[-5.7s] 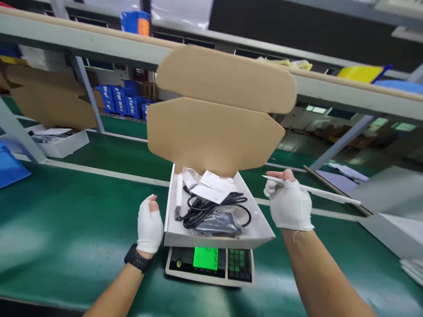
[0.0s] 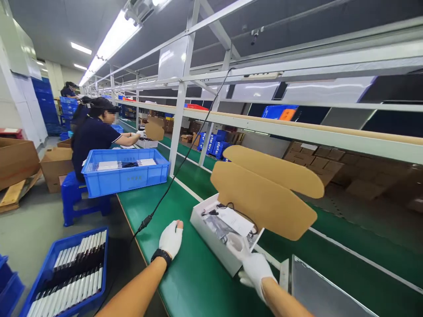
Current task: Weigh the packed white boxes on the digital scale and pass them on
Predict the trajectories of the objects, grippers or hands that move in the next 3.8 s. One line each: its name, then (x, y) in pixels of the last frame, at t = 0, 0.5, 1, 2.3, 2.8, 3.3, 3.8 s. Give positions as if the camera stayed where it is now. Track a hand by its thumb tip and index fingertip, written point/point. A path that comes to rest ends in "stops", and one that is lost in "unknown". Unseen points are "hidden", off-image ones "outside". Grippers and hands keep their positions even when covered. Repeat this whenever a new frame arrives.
white cardboard box with open brown lid: hidden hidden (297, 279) outside stops
long white pen: hidden hidden hidden hidden outside (334, 267) (334, 266)

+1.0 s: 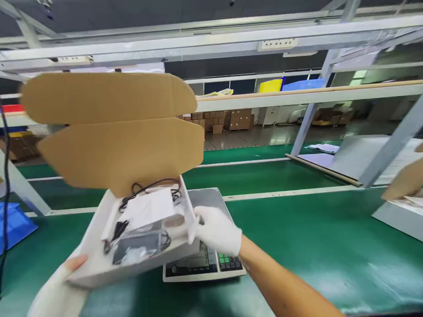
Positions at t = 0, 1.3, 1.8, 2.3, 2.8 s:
white cardboard box with open brown lid: (135, 211) (196, 198) stops
long white pen: hidden (269, 218) (186, 167) (167, 186) (167, 185)
right hand: (193, 226)/(195, 228) (246, 207)/(245, 213) (169, 172)/(173, 175) (155, 179)/(160, 182) (155, 178)/(159, 182)

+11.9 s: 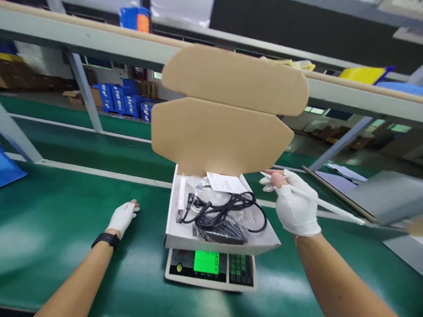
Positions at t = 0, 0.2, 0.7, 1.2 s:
long white pen: (313, 198) (213, 159) (183, 171) (182, 171)
left hand: (135, 199)/(138, 203) (148, 168)/(154, 174) (163, 145)/(168, 160) (163, 145)/(168, 160)
right hand: (273, 172)/(264, 172) (190, 155)/(190, 158) (173, 161)/(178, 165) (172, 159)/(177, 165)

